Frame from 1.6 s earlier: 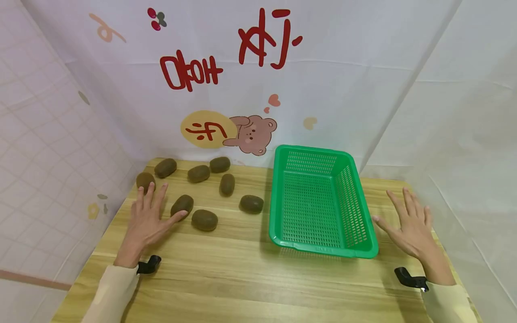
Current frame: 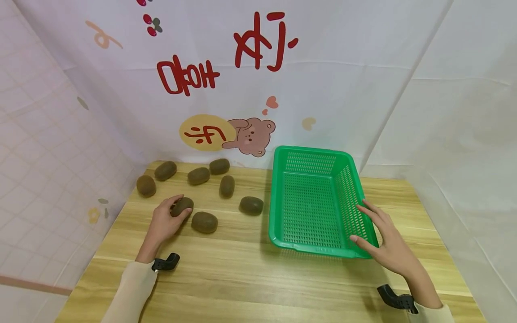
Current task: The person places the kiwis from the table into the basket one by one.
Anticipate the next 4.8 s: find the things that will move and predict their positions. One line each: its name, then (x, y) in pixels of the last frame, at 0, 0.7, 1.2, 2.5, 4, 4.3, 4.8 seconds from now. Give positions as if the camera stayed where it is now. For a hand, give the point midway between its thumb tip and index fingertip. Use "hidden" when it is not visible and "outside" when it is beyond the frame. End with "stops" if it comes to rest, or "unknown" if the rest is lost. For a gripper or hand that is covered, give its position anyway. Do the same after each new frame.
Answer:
brown kiwi: (182, 207) (183, 207) (185, 202) (207, 188) (258, 172) (269, 174) (281, 177)
left hand: (185, 203) (185, 203) (188, 199) (213, 184) (265, 169) (275, 171) (290, 175)
right hand: (357, 224) (365, 207) stops

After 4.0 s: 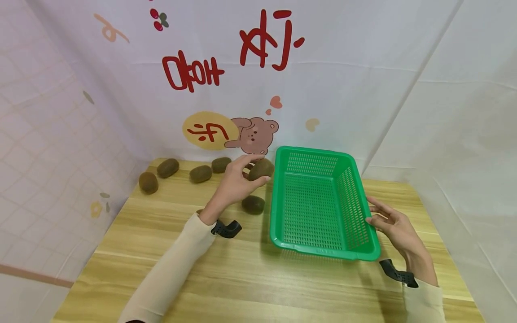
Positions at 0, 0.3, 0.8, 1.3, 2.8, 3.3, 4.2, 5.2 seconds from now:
brown kiwi: (261, 170) (271, 172) (284, 176) (293, 177) (296, 236) stops
left hand: (268, 167) (278, 170) (293, 175) (302, 178) (273, 178) (254, 185) (223, 204) (214, 220)

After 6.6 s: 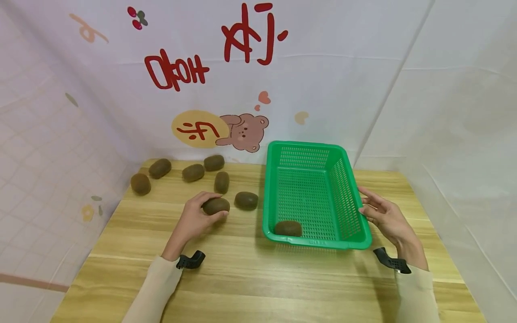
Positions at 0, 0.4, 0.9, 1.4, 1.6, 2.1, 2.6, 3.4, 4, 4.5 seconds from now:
brown kiwi: (216, 207) (222, 197) (229, 189) (242, 187) (249, 187) (266, 183) (279, 183) (281, 210) stops
left hand: (225, 206) (232, 195) (238, 188) (251, 185) (259, 185) (277, 182) (290, 182) (291, 181) (271, 180) (259, 187)

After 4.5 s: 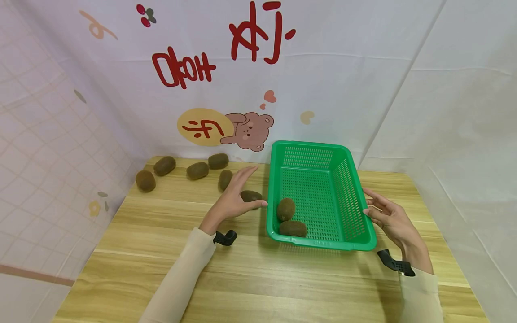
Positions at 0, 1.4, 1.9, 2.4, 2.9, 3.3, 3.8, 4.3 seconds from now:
brown kiwi: (251, 199) (251, 199) (249, 194) (251, 188) (254, 182) (258, 178) (268, 172) (278, 169)
left hand: (263, 186) (256, 198) (256, 195) (257, 187) (261, 181) (265, 176) (274, 170) (285, 167)

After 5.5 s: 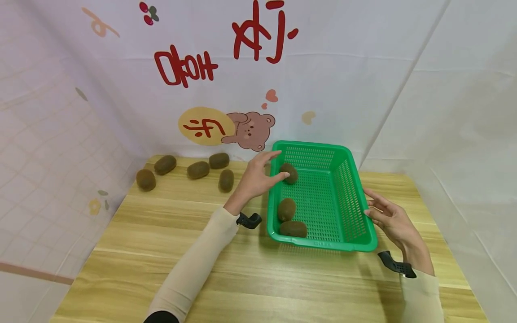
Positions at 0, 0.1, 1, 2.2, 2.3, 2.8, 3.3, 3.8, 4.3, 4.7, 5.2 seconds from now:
brown kiwi: (226, 180) (226, 180) hidden (226, 180) (226, 180) (226, 179) (230, 177) (236, 172) (246, 169) (252, 167) (261, 165)
left hand: (286, 163) (283, 163) (255, 166) (231, 177) (231, 177) (231, 177) (234, 175) (241, 171) (250, 168) (256, 166) (266, 163)

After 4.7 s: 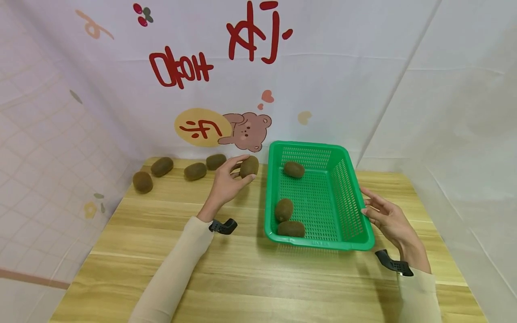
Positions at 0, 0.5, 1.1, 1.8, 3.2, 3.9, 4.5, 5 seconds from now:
brown kiwi: (249, 168) (258, 165) (272, 164) (285, 179) (317, 177) stops
left hand: (253, 166) (262, 163) (276, 163) (286, 168) (249, 160) (221, 157) (198, 158) (197, 164)

